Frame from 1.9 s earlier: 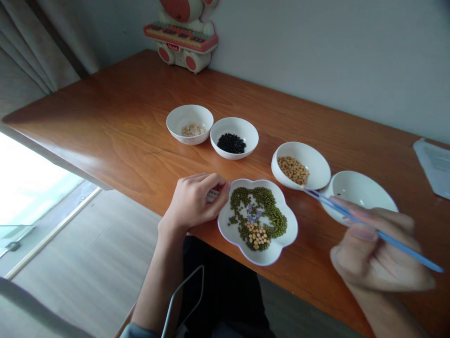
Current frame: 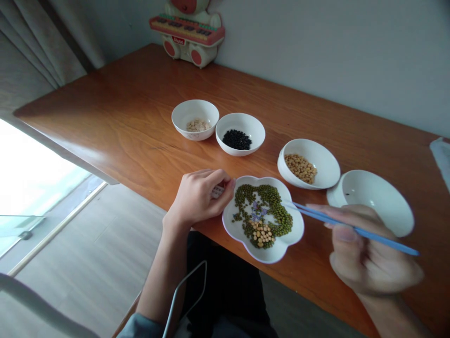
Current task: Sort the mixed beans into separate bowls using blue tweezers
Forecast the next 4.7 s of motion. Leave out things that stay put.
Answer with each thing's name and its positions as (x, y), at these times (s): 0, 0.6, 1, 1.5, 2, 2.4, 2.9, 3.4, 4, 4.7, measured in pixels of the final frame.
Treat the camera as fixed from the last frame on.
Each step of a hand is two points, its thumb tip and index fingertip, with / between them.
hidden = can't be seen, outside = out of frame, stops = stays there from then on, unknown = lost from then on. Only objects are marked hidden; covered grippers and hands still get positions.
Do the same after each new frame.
blue tweezers: (349, 228) (289, 232) (288, 233) (289, 233) (294, 234) (290, 230) (290, 230) (379, 217) (302, 232) (298, 236)
right hand: (324, 224)/(325, 206) (285, 231)/(272, 221) (284, 231)/(273, 221) (286, 231)/(275, 222) (289, 230)/(278, 221) (288, 230)/(277, 220) (288, 228)/(276, 219) (348, 210)/(361, 193) (298, 230)/(287, 221) (295, 233)/(283, 227)

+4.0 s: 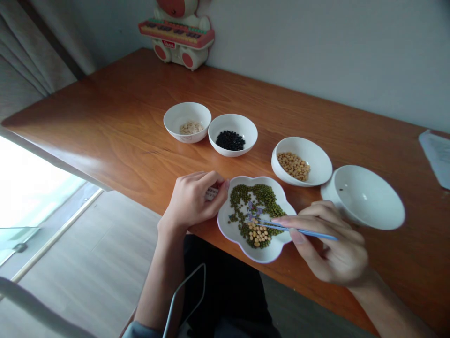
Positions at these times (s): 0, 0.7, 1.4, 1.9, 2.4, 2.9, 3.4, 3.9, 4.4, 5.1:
blue tweezers: (297, 230) (293, 234) (288, 234) (287, 232) (371, 211) (298, 227) (287, 231) (295, 232) (292, 232) (374, 194)
right hand: (293, 228)/(281, 220) (290, 232)/(277, 226) (286, 232)/(273, 226) (285, 226)/(274, 223) (340, 202)/(350, 189) (294, 226)/(282, 218) (284, 229)/(271, 223) (290, 229)/(278, 223) (287, 228)/(274, 223) (356, 198)/(357, 180)

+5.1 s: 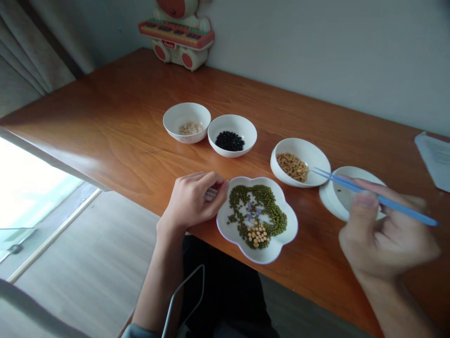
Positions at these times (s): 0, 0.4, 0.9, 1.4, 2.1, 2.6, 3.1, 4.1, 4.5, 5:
blue tweezers: (371, 195) (297, 234) (291, 232) (377, 221) (293, 230) (289, 230) (380, 229) (291, 238) (300, 238) (377, 192)
right hand: (354, 199)/(355, 181) (292, 231)/(282, 226) (288, 228)/(279, 224) (361, 216)/(379, 198) (290, 229)/(280, 221) (288, 229)/(276, 223) (358, 221)/(382, 221) (288, 236)/(276, 232) (294, 234)/(283, 230) (359, 196)/(357, 178)

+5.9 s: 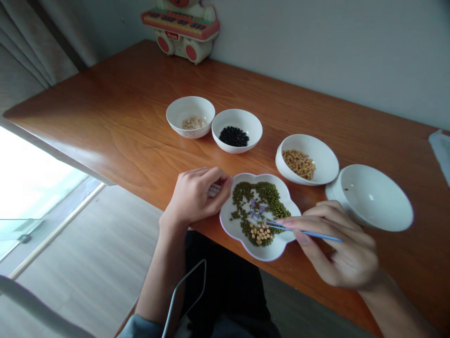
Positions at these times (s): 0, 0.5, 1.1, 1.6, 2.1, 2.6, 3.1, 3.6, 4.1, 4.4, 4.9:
blue tweezers: (302, 231) (302, 230) (307, 229) (303, 229) (330, 232) (367, 217) (312, 226) (307, 222) (302, 222) (298, 225) (295, 225)
flower-shaped plate of mixed beans: (260, 216) (260, 216) (260, 216) (260, 216) (260, 216) (260, 216) (258, 211) (256, 204) stops
left hand: (227, 182)/(221, 189) (228, 182)/(221, 189) (227, 182)/(221, 189) (228, 182)/(221, 189) (227, 182)/(221, 189) (227, 181)/(220, 189) (224, 175)/(218, 183) (227, 170)/(217, 184) stops
right hand: (298, 229)/(286, 224) (300, 226)/(289, 222) (302, 226)/(292, 222) (300, 226)/(289, 222) (318, 225)/(312, 217) (339, 212)/(342, 196) (306, 224)/(295, 221) (302, 221)/(291, 216) (297, 222)/(286, 215) (295, 223)/(283, 218) (292, 224)/(280, 216)

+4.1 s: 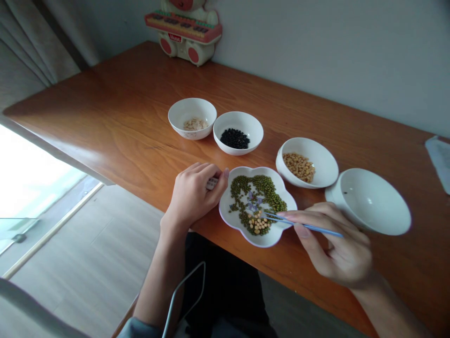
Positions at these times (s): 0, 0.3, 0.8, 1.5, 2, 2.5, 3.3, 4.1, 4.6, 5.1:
blue tweezers: (302, 224) (299, 228) (296, 228) (372, 204) (291, 227) (288, 228) (290, 226) (291, 222) (292, 223) (374, 238)
right hand: (297, 225)/(287, 218) (295, 226)/(284, 221) (292, 227)/(281, 219) (346, 204)/(350, 186) (287, 227)/(276, 217) (285, 226)/(274, 217) (286, 224)/(274, 214) (286, 221)/(275, 209) (288, 222)/(277, 210) (336, 222)/(354, 207)

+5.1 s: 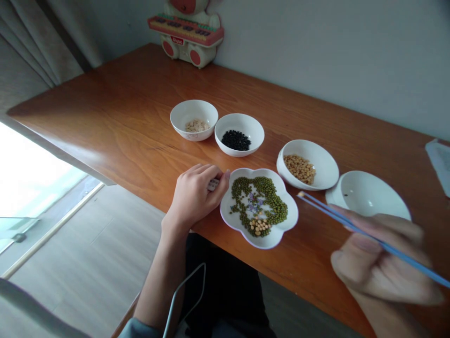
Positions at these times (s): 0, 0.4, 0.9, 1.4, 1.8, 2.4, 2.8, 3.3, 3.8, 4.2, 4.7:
blue tweezers: (375, 240) (337, 229) (295, 234) (294, 235) (390, 228) (304, 242) (297, 240) (300, 239) (292, 238) (332, 240) (327, 227)
right hand: (337, 224)/(355, 209) (321, 225)/(318, 212) (288, 234)/(277, 222) (287, 234)/(274, 224) (377, 227)/(399, 219) (298, 238)/(285, 232) (290, 236)/(277, 231) (293, 235)/(281, 230) (286, 235)/(274, 228) (317, 231)/(318, 219) (317, 224)/(313, 209)

